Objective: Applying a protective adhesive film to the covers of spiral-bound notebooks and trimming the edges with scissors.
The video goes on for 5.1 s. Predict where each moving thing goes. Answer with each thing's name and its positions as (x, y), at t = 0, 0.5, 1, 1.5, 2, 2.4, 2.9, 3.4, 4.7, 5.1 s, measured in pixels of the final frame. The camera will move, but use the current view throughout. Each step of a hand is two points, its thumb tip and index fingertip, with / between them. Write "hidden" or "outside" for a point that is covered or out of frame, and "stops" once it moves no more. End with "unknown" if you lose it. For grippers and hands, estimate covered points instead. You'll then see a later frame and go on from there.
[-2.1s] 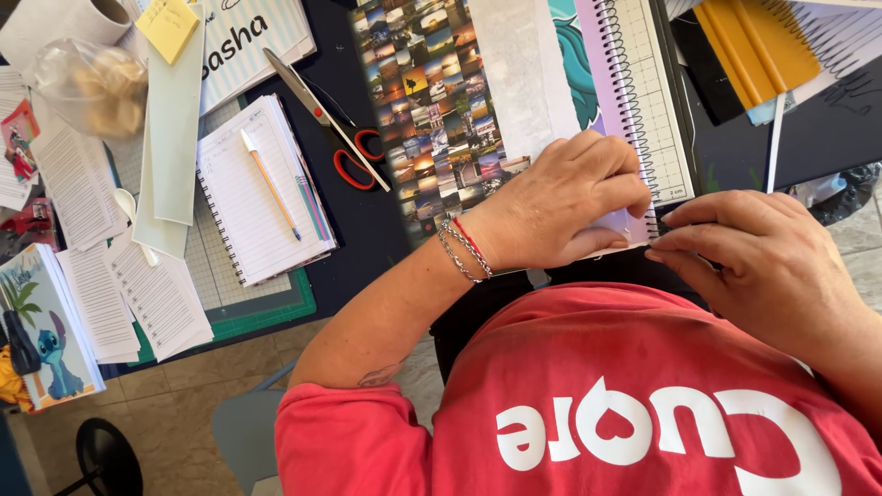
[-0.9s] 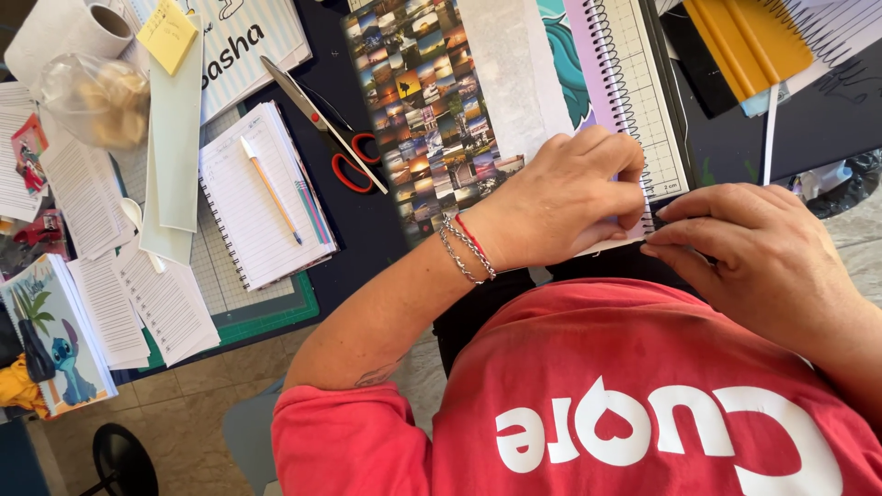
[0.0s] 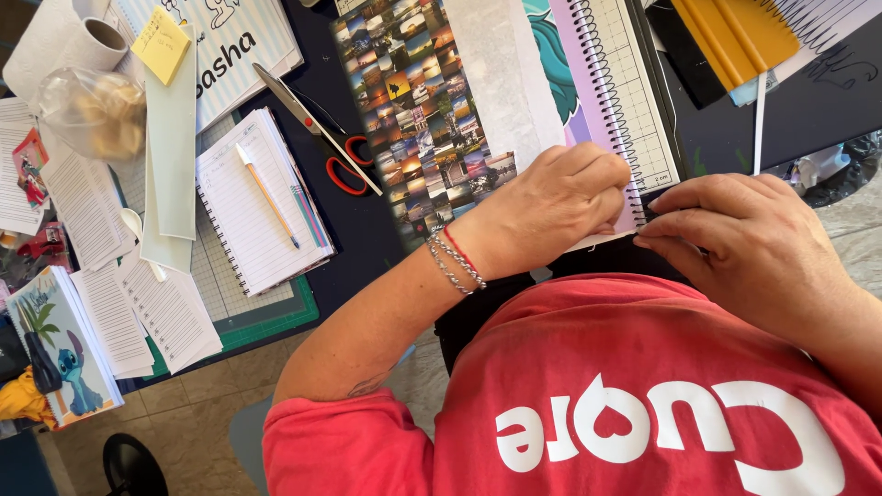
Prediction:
photo-collage spiral notebook with torn purple cover: (484, 110) (484, 110) (477, 134) (493, 173) (496, 179) (499, 172) (502, 172) (504, 167) (467, 182) (432, 172)
left hand: (612, 214)/(604, 213) (566, 203)/(561, 206) (573, 257)/(567, 232) (583, 244)/(583, 240) (575, 237)/(584, 240) (576, 236)/(584, 244) (573, 234)/(584, 241) (570, 233)/(584, 237) (567, 260)/(555, 234) (524, 249)/(518, 229)
right hand: (645, 241)/(651, 234) (643, 239)/(653, 229) (647, 209)/(612, 199) (624, 208)/(611, 195) (629, 202)/(612, 190) (647, 193)/(621, 181) (651, 197)/(638, 181) (635, 189)/(636, 176) (502, 87)/(514, 97) (528, 244)/(534, 223)

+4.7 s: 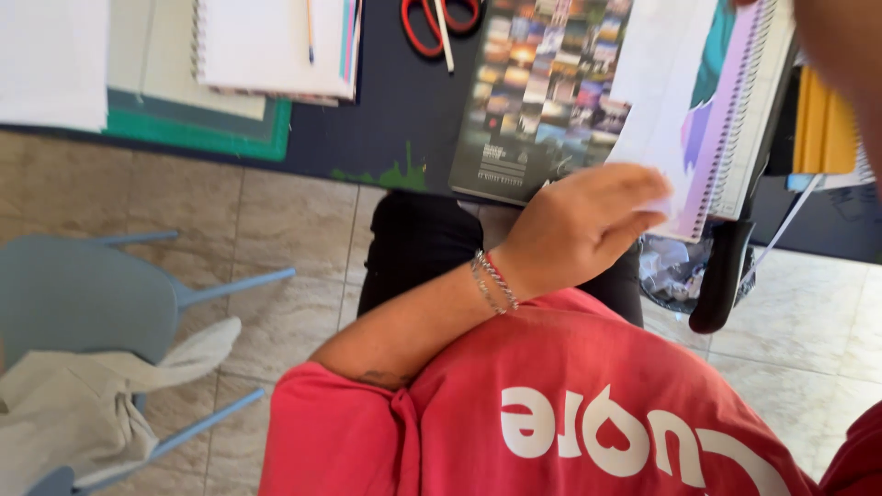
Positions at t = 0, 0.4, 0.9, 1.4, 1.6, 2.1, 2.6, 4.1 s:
photo-collage spiral notebook with torn purple cover: (620, 85) (634, 39) (634, 39) (613, 23) (617, 26) (615, 39) (612, 78) (604, 89)
small lilac paper scrap: hidden (645, 162) (538, 143) (514, 146) (513, 135) (507, 131) (587, 195) hidden
left hand: (657, 218)/(661, 189) (623, 186)/(623, 166) (535, 149)/(517, 146) (491, 143)/(509, 138) (489, 140)/(511, 129) (481, 137)/(504, 124) (571, 181)/(570, 190) (592, 206)/(593, 194)
right hand: (706, 17)/(697, 39) (638, 182)/(687, 156) (754, 50)/(767, 4) (590, 227)/(628, 113) (589, 274)/(610, 175) (615, 243)/(625, 184) (667, 189)/(652, 173) (622, 217)/(633, 215)

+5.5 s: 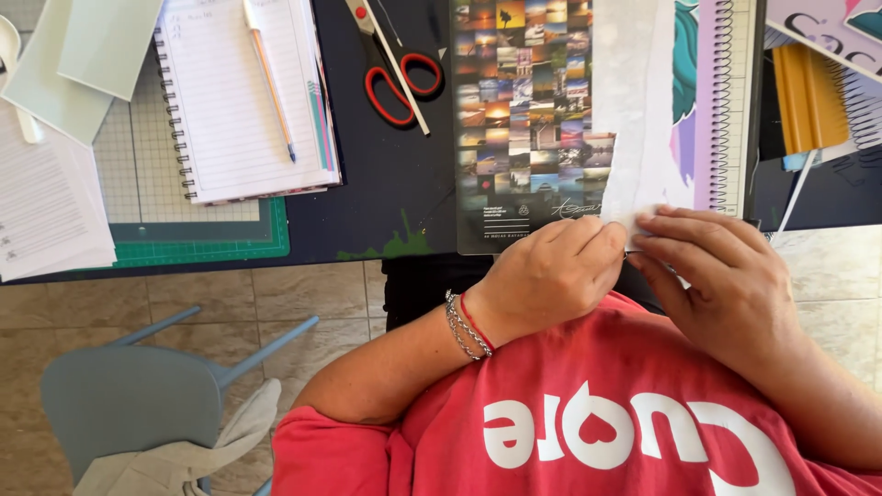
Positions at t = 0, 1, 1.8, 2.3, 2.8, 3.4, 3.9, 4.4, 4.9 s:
photo-collage spiral notebook with torn purple cover: (590, 99) (572, 86) stops
small pale paper scrap: hidden hidden hidden hidden (645, 216) (616, 263) (631, 318) (640, 322) (636, 298)
left hand: (619, 242)/(614, 242) (617, 234)/(611, 246) (625, 230)/(620, 237) (634, 230)/(632, 228) (619, 248)/(600, 220) (598, 271)/(599, 257) (612, 322)/(628, 318) (625, 344)/(632, 325) (617, 327)/(619, 293)
right hand: (638, 252)/(638, 243) (646, 254)/(643, 241) (638, 254)/(642, 240) (639, 239)/(644, 233) (646, 227)/(655, 235) (623, 280)/(635, 263) (631, 331)/(633, 327) (631, 335)/(641, 335) (636, 331)/(630, 314)

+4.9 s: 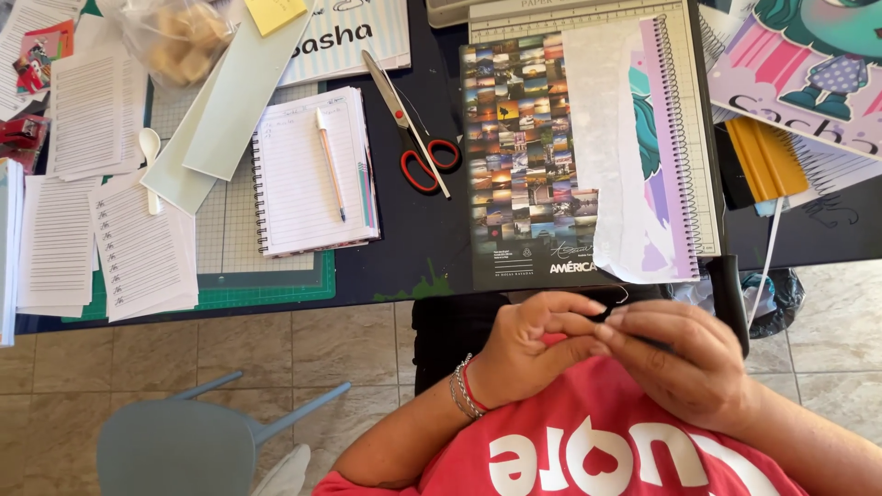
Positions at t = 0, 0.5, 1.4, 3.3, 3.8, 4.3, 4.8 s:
red and black scissors: (408, 127) (408, 127) (408, 127) (408, 127) (408, 127) (408, 127) (391, 124)
left hand: (598, 346)/(597, 316) (633, 289)/(659, 258) (573, 318)/(588, 301) (402, 271)/(402, 258) (399, 216)/(355, 175) (412, 209)/(370, 180) (436, 182)/(425, 140)
right hand: (611, 346)/(603, 330) (722, 277)/(728, 283) (682, 297)/(680, 287) unknown

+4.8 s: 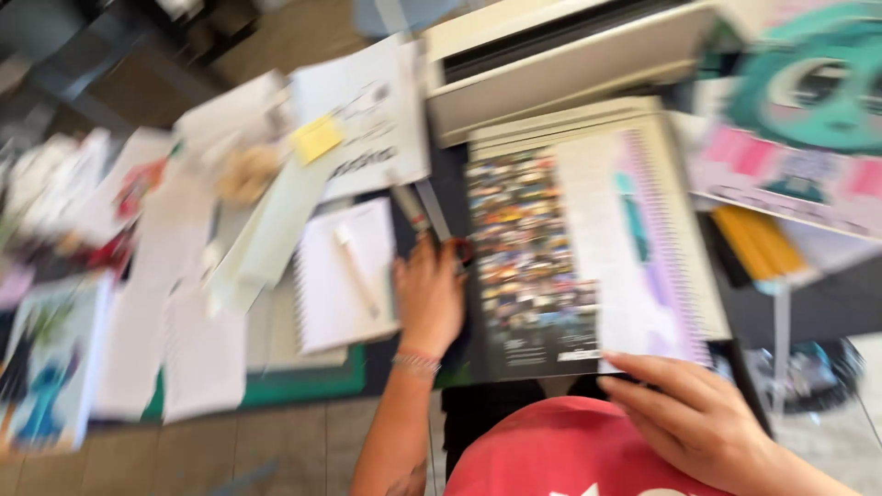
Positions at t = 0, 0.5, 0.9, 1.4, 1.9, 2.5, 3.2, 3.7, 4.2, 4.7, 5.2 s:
red and black scissors: (420, 229) (385, 243) (426, 291) (581, 316) (620, 400) (635, 434) (684, 373) (694, 164) (654, 145) (644, 153) (639, 169)
left hand: (462, 276)/(450, 241) (360, 286)/(360, 261) (352, 340)/(388, 307) (501, 385)/(520, 340) (550, 483)/(544, 435) (482, 458)/(491, 441) (598, 331)/(634, 333) (620, 241)/(596, 170) (623, 250)/(604, 177) stops
right hand: (630, 410)/(608, 384) (640, 406)/(621, 380) (642, 372)/(633, 333) (620, 335)/(600, 303) (648, 444)/(613, 412) (697, 487)/(700, 460) (695, 388)/(655, 329) (682, 159)/(664, 155) (648, 138)/(634, 138) (643, 149)/(629, 147) (638, 165)/(625, 162)

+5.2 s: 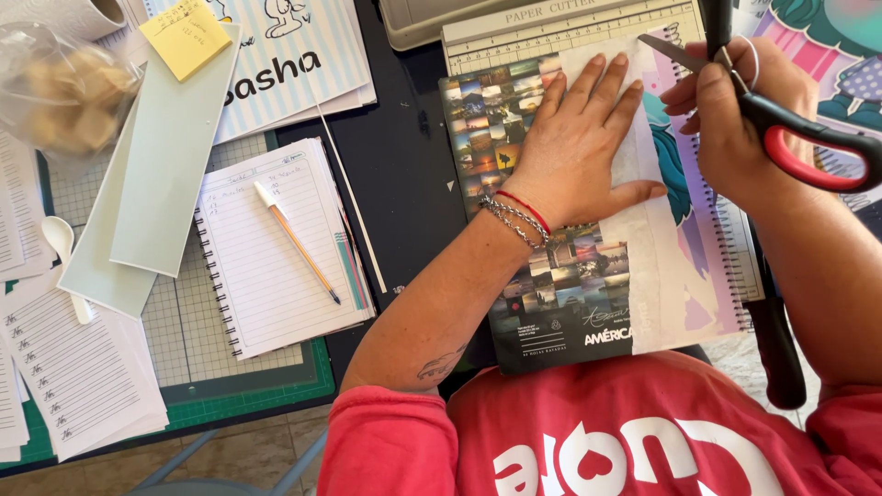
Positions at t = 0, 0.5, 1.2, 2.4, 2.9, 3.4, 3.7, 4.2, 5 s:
red and black scissors: (726, 76) (733, 117) (756, 194) (816, 382) (823, 415) (707, 303) (636, 235) (375, 235) (415, 235)
right hand: (718, 69)/(688, 62) (724, 103)/(695, 90) (743, 179)/(711, 164) (798, 362)/(762, 331) (800, 397)/(771, 363) unknown

